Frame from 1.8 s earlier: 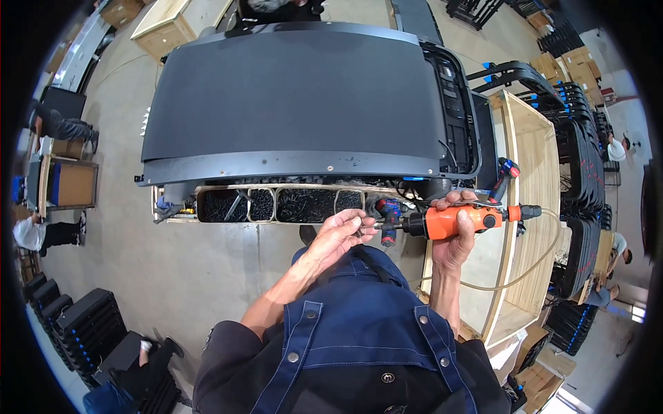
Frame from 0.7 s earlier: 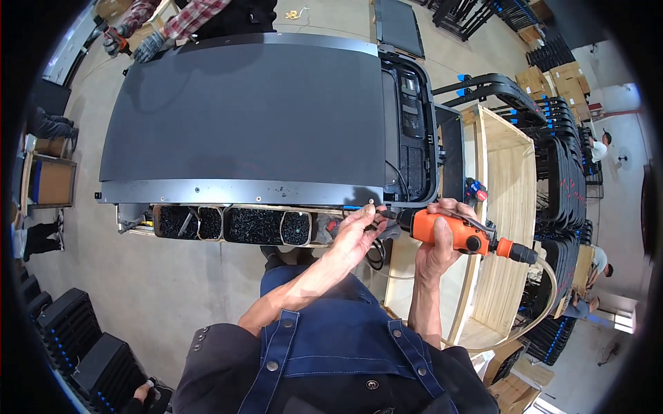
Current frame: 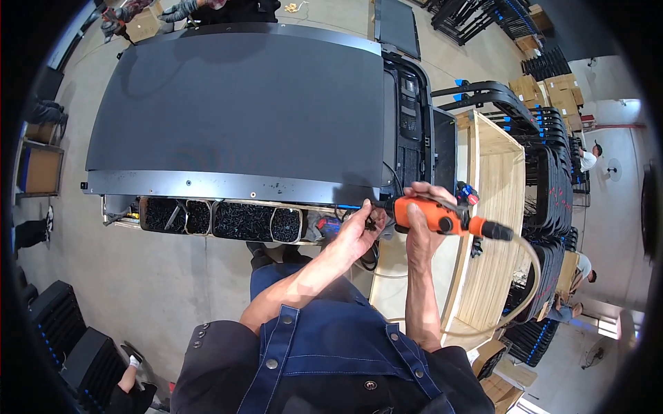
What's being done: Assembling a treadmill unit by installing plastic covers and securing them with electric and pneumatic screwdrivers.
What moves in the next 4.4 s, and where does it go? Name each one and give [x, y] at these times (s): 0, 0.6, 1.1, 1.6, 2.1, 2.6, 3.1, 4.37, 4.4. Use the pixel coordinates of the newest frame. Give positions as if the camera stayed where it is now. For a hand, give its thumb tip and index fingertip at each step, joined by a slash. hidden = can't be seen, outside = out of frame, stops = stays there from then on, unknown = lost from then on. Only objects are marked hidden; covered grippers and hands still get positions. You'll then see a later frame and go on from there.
orange pneumatic screwdriver: [437, 216] [419, 188] [418, 185] [441, 219] [399, 233] [293, 199] [274, 185] [232, 199] [227, 197]
left hand: [365, 201]/[376, 207] [350, 227]/[360, 229] [341, 227]/[352, 232] [317, 218]/[331, 222] [287, 216]/[298, 222] [264, 190]/[274, 202] [252, 231]/[263, 227] [182, 225]/[195, 219] [181, 224]/[193, 218]
right hand: [412, 207]/[436, 189] [380, 194]/[396, 170] [381, 189]/[395, 172] [430, 215]/[440, 181] [387, 227]/[403, 198] [262, 191]/[286, 166] [243, 188]/[252, 167] [217, 199]/[230, 163] [213, 198]/[226, 161]

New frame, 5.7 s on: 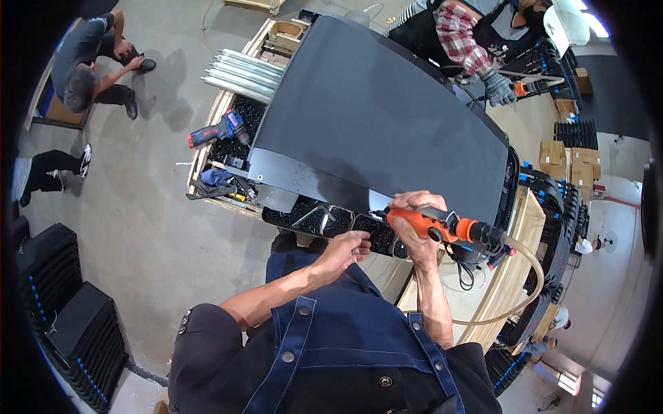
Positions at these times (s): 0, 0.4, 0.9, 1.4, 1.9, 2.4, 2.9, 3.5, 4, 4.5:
orange pneumatic screwdriver: [433, 225] [418, 214] [427, 218] [407, 204] [296, 168] [266, 157] [269, 166] [438, 321] [452, 286] hidden
left hand: [360, 235]/[369, 235] [351, 237]/[356, 239] [324, 231]/[332, 228] [306, 216]/[309, 214] [264, 170]/[281, 175] [273, 204]/[290, 222] [289, 225]/[298, 237] [340, 221]/[340, 221] [308, 251]/[308, 255] [363, 282]/[359, 283]
right hand: [390, 217]/[412, 203] [387, 211]/[403, 192] [430, 216]/[432, 188] [404, 194]/[409, 175] [261, 169]/[280, 135] [231, 171]/[238, 141] [234, 177]/[241, 136] [441, 315]/[447, 312] [448, 283]/[454, 282] [436, 251]/[438, 248]

